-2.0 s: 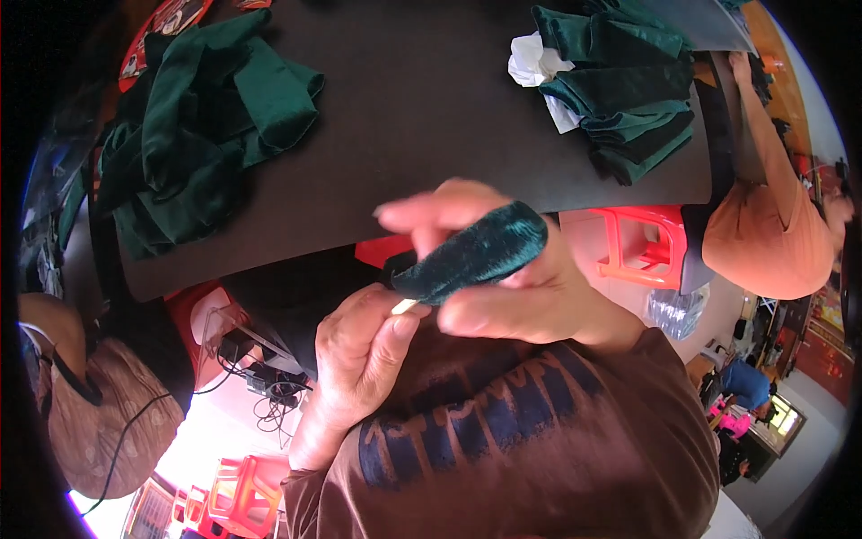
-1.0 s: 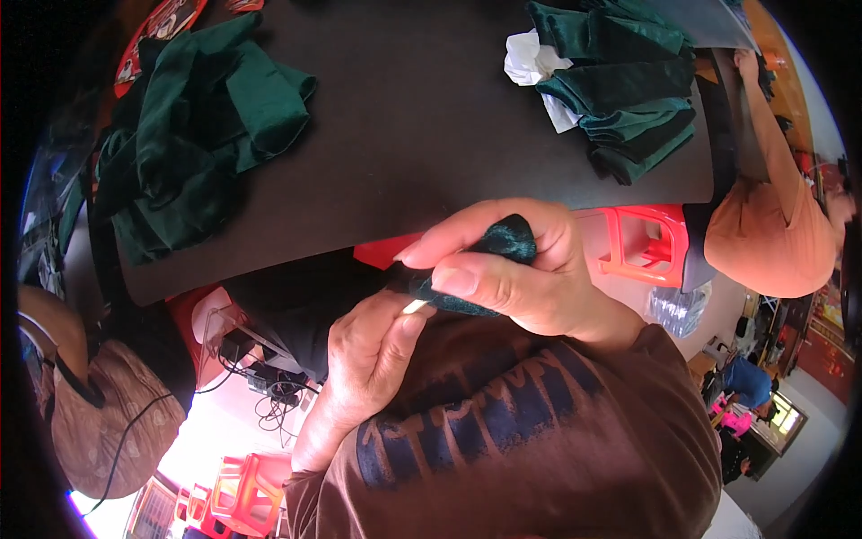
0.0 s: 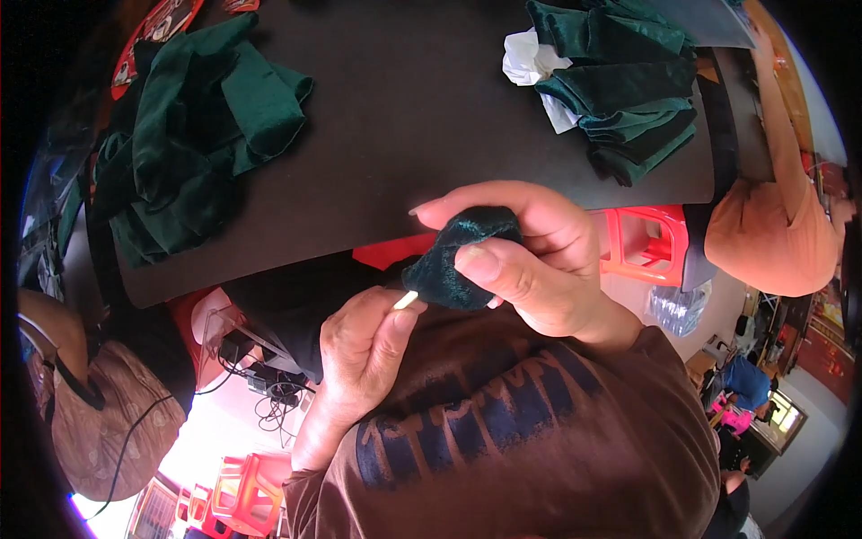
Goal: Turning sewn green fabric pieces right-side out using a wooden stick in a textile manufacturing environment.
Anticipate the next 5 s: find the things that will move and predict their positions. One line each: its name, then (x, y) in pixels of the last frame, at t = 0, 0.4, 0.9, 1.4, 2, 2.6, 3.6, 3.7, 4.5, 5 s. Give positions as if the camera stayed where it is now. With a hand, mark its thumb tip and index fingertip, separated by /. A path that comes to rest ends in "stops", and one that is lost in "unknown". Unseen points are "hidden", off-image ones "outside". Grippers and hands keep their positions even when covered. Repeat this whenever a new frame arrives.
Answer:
right hand: (468, 270)/(429, 214) (466, 269)/(429, 218) (459, 285)/(432, 223) (467, 256)/(448, 228) (486, 237)/(468, 232) (481, 259)/(471, 268) (457, 270)/(455, 281) (449, 275)/(449, 283) (464, 258)/(456, 268) (460, 248)/(455, 263)

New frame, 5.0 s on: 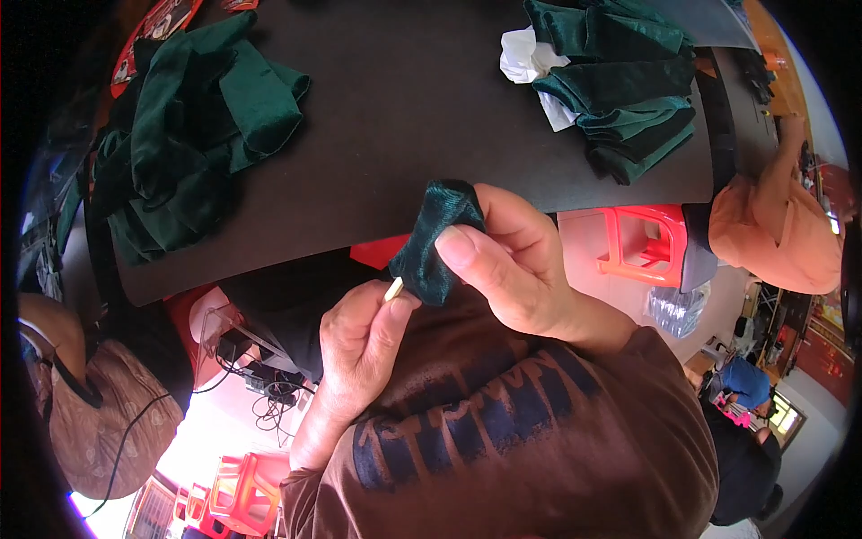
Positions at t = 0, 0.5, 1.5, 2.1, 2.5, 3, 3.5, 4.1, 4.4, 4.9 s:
green velvet fabric piece: (430, 243) (428, 235) (429, 234) (430, 230) (435, 231) (433, 228) (439, 227) (444, 228) stops
left hand: (401, 304)/(406, 303) (403, 302)/(406, 301) (403, 302)/(403, 303) (405, 299)/(403, 302) (407, 300)/(405, 302) (407, 299)/(403, 302) (410, 297)/(409, 301) stops
right hand: (449, 245)/(446, 260) (450, 234)/(446, 257) (455, 235)/(452, 251) (454, 234)/(450, 249) (459, 235)/(455, 250) (458, 230)/(460, 250) (464, 228)/(467, 253) (469, 233)/(471, 253) stops

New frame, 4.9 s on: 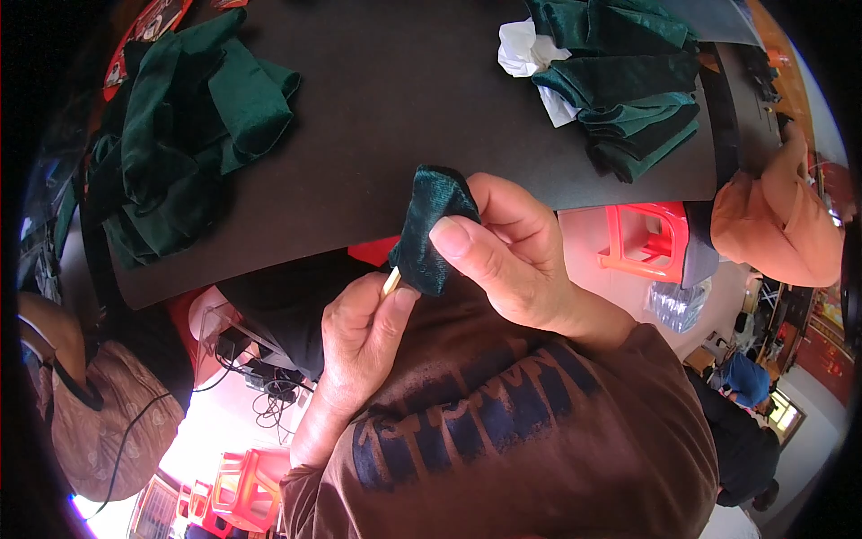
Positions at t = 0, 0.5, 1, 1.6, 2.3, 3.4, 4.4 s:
green velvet fabric piece: (424, 228) (430, 225) (430, 221) (432, 220) (431, 221) (441, 237) (440, 246)
left hand: (404, 296)/(404, 298) (412, 292)/(407, 297) (413, 290)/(411, 288) (415, 289)/(414, 285) (417, 289)/(413, 286) (417, 295)/(418, 296) (407, 313)/(412, 318)
right hand: (448, 236)/(448, 252) (444, 238)/(449, 253) (445, 237)/(449, 250) (443, 239)/(450, 253) (441, 243)/(451, 253) (476, 232)/(459, 244) (477, 222)/(466, 252)

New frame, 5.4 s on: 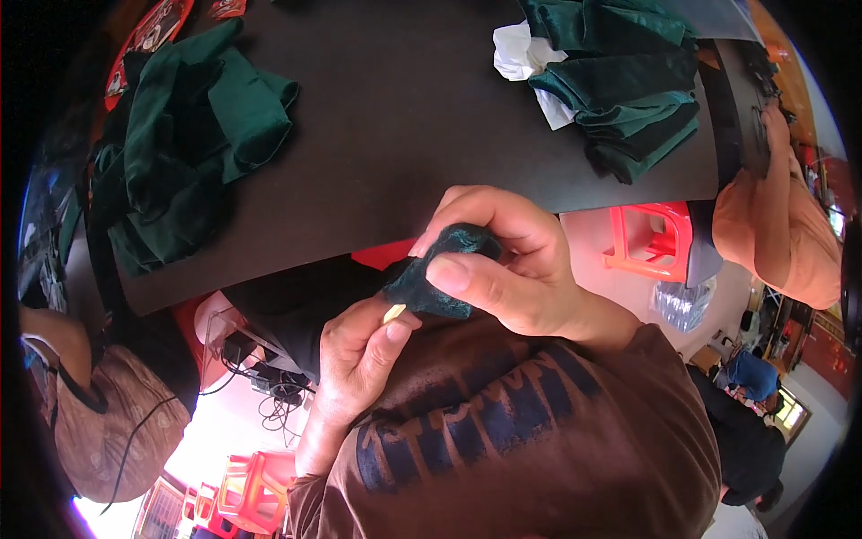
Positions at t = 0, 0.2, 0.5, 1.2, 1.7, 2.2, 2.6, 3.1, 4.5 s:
green velvet fabric piece: (431, 269) (432, 267) (434, 256) (454, 233) (456, 226) (449, 230) (449, 238) (458, 237) hidden
wooden stick: (393, 313) (392, 310) (397, 302) (416, 298) (415, 297) (414, 299) (416, 302) stops
left hand: (403, 323)/(408, 323) (400, 321)/(408, 324) (405, 315)/(410, 322) (425, 309)/(422, 312) (427, 308)/(421, 310) (425, 310)/(417, 316) (429, 312)/(423, 314) (434, 309)/(426, 313) (439, 301)/(433, 300)
right hand: (437, 279)/(432, 259) (447, 268)/(438, 249) (445, 251)/(441, 232) (429, 254)/(438, 240) (430, 251)/(437, 236) (418, 252)/(429, 237) (423, 258)/(433, 244) (432, 258)/(442, 244) unknown

